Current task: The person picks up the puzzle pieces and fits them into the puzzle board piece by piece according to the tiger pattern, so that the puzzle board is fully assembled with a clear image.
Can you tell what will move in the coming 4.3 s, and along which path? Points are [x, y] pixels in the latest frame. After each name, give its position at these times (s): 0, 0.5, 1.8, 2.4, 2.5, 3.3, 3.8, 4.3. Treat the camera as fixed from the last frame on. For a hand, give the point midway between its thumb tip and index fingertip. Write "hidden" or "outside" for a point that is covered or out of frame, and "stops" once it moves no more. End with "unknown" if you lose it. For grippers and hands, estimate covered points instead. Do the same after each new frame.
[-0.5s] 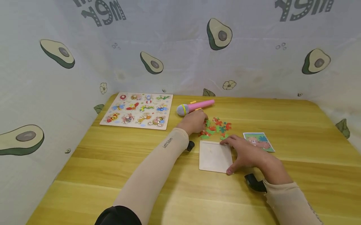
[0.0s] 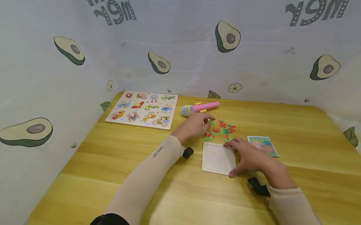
green and orange corner puzzle piece: [206, 122] [213, 136] [210, 150] stops
left hand: [220, 123] [220, 138] [218, 152] stops

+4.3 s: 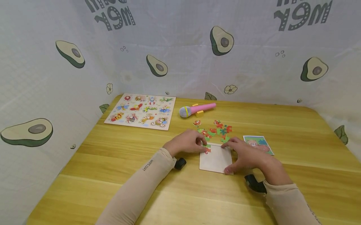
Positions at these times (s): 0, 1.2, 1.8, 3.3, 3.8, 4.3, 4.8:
green and orange edge puzzle piece: [225, 139] [228, 138] [234, 141] [234, 140] [228, 141] [218, 145] [216, 147]
right hand: [228, 160] [235, 142] [240, 144] [242, 144] [234, 144] [226, 150] [224, 150]

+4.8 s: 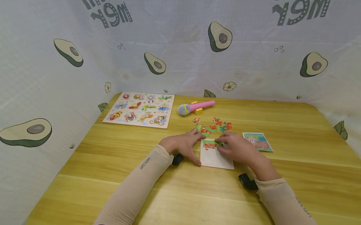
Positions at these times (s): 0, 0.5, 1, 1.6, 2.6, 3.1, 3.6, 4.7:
right hand: [223, 147] [222, 147] [222, 148] [221, 149] [224, 154] [224, 148] [229, 138] [227, 132]

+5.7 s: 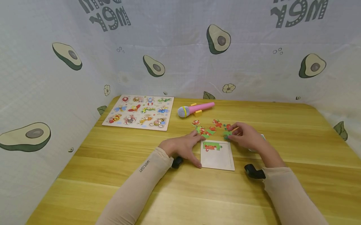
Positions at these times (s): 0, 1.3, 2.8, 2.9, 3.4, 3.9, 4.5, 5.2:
teal and green corner puzzle piece: [227, 134] [224, 147] stops
left hand: [212, 153] [212, 153] [212, 154] [212, 154] [212, 154] [212, 153] [208, 135] [204, 124]
right hand: [236, 135] [231, 148] [229, 151] [229, 152] [231, 155] stops

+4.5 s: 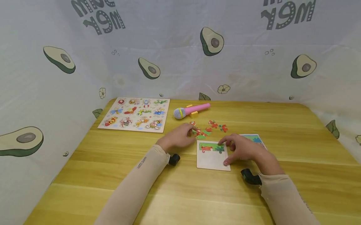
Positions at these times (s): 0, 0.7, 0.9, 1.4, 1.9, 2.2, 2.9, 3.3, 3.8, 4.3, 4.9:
tiger face puzzle piece: [192, 124] [193, 124] [192, 124] [191, 125] [190, 126] [190, 126] [196, 136] [205, 149] [205, 153] stops
left hand: [204, 136] [200, 125] [199, 126] [197, 126] [198, 128] [197, 128] [203, 140] [210, 151] [211, 156] stops

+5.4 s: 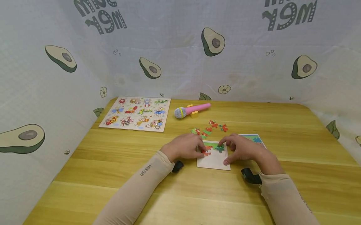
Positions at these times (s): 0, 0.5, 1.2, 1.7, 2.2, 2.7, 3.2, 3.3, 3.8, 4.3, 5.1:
left hand: [212, 155] [212, 155] [206, 152] stops
right hand: [227, 155] [227, 155] [227, 154] [228, 152] [227, 139] [224, 125] [222, 123] [221, 123] [220, 125] stops

